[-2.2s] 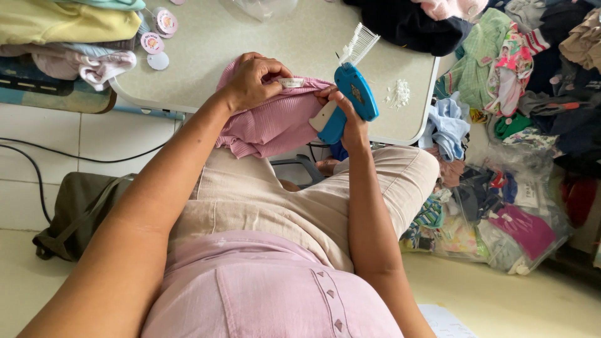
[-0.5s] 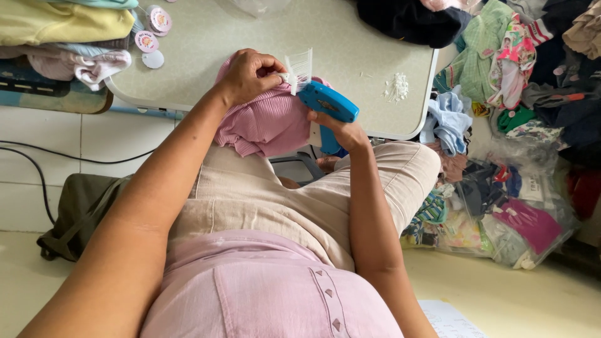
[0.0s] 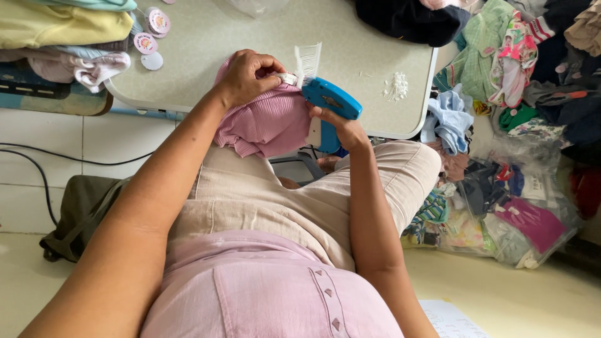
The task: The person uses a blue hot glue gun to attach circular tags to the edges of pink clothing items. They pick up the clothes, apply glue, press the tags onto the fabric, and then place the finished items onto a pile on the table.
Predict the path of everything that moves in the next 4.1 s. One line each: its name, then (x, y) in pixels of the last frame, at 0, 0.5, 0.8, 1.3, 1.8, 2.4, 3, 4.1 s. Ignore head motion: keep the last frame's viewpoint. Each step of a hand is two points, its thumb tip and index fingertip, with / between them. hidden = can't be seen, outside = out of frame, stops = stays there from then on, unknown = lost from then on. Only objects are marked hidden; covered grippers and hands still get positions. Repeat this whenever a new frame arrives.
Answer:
pink ribbed garment: (268, 115) (260, 106) (259, 110) (267, 114) (268, 113) (268, 114) (269, 115) (274, 114)
left hand: (279, 79)/(284, 76) (254, 10)/(263, 3) (262, 1)/outside (280, 63)/(287, 60) (283, 77)/(284, 74) (286, 80)/(285, 73) (292, 91)/(291, 81) (283, 69)/(288, 65)
right hand: (315, 112)/(314, 104) (320, 107)/(322, 93) (316, 112)/(318, 98) (319, 109)/(315, 105) (315, 107)/(312, 102) (316, 107)/(314, 106) (307, 112)/(314, 85) (324, 101)/(321, 97)

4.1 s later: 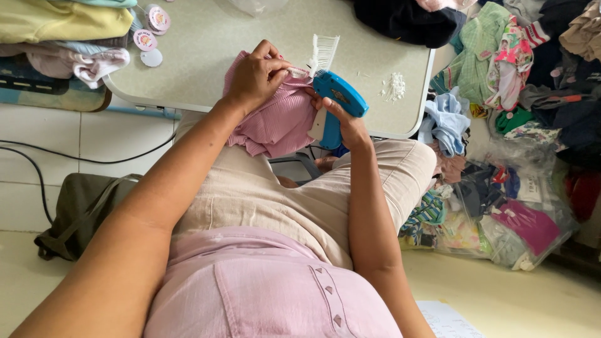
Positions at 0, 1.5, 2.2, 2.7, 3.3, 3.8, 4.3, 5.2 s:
blue tagging gun: (336, 100) (331, 99) (327, 104) (325, 105) (322, 104) (313, 103) (311, 103) (303, 102)
left hand: (284, 69)/(288, 66) (289, 95)/(286, 100) (279, 82)/(280, 82) (276, 81)/(281, 79) (278, 82)/(281, 79) (279, 84)/(283, 77) (278, 88)/(288, 81) (282, 84)/(286, 79)
right hand: (324, 102)/(321, 98) (317, 103)/(316, 98) (310, 115)/(316, 92) (313, 119)/(313, 95) (304, 118)/(309, 92) (288, 114)/(297, 84) (287, 111)/(297, 85) (288, 112)/(295, 109)

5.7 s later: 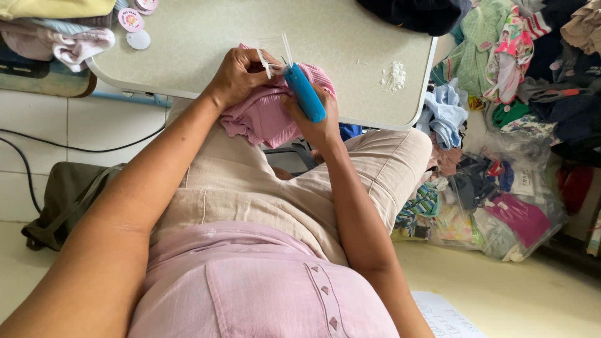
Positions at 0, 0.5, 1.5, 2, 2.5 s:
left hand: (278, 73)/(282, 69) (279, 73)/(284, 68) (281, 71)/(284, 62) (282, 73)/(285, 67) (283, 60)/(279, 64)
right hand: (283, 102)/(293, 103) (287, 99)/(291, 100) (287, 103)/(293, 103) (287, 103)/(292, 102) (296, 105)/(301, 101)

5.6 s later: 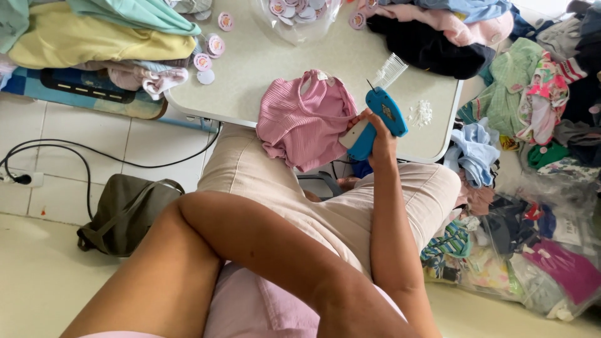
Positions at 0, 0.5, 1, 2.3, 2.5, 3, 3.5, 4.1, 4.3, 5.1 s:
right hand: (368, 113)/(364, 111) (369, 111)/(362, 121) (366, 112)/(364, 113) (362, 112)/(360, 110) (361, 113)/(359, 112) (361, 113)/(360, 110) (361, 110)/(354, 120) stops

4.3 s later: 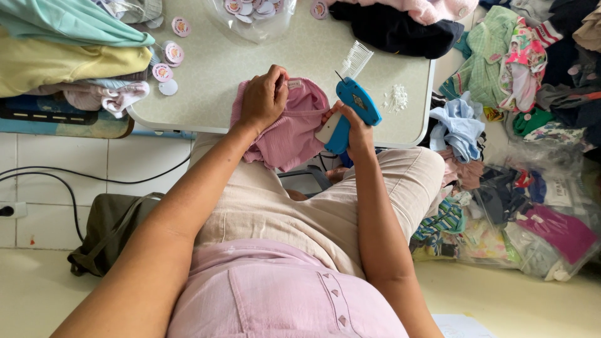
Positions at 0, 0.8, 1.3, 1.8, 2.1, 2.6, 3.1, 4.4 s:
blue tagging gun: (352, 108) (353, 109) (353, 110) (351, 118) (381, 117) (410, 154) hidden (414, 119)
pink ribbed garment: (285, 124) (285, 125) (284, 125) (292, 136) (339, 159) (346, 122) outside outside
round paper tag: hidden hidden hidden (292, 96) (342, 109) (313, 1) outside hidden
left hand: (285, 85)/(287, 80) (286, 88)/(287, 83) (285, 88)/(288, 83) (306, 95)/(313, 91) (356, 121)/(368, 112) (317, 0)/outside outside (324, 31)/(328, 22)
right hand: (339, 101)/(333, 112) (339, 102)/(335, 113) (338, 101)/(333, 112) (336, 117)/(332, 116) (375, 119)/(360, 127) (372, 181)/(368, 147) outside (387, 128)/(395, 118)

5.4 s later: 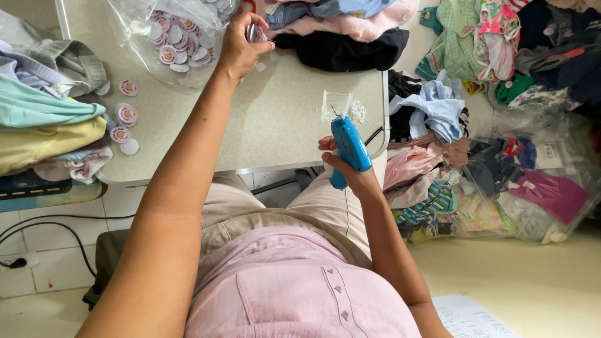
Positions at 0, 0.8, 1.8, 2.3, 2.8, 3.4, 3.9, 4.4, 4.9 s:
blue tagging gun: (348, 146) (346, 147) (335, 151) (331, 152) (336, 150) (338, 155) (334, 162) stops
round paper tag: (255, 34) (260, 39) (265, 46) stops
left hand: (270, 46)/(265, 32) (258, 34)/(270, 24) (258, 42)/(265, 42) (259, 55)/(267, 25) (272, 115)/(271, 88) (276, 119)/(276, 103) (267, 117)/(270, 103) (251, 79)/(246, 60) (254, 54)/(245, 36)
right hand: (324, 158)/(328, 146) (324, 162)/(329, 152) (314, 165)/(317, 157) (310, 165)/(313, 157) (314, 157)/(318, 155) (316, 161)/(318, 159) (312, 171)/(317, 165) stops

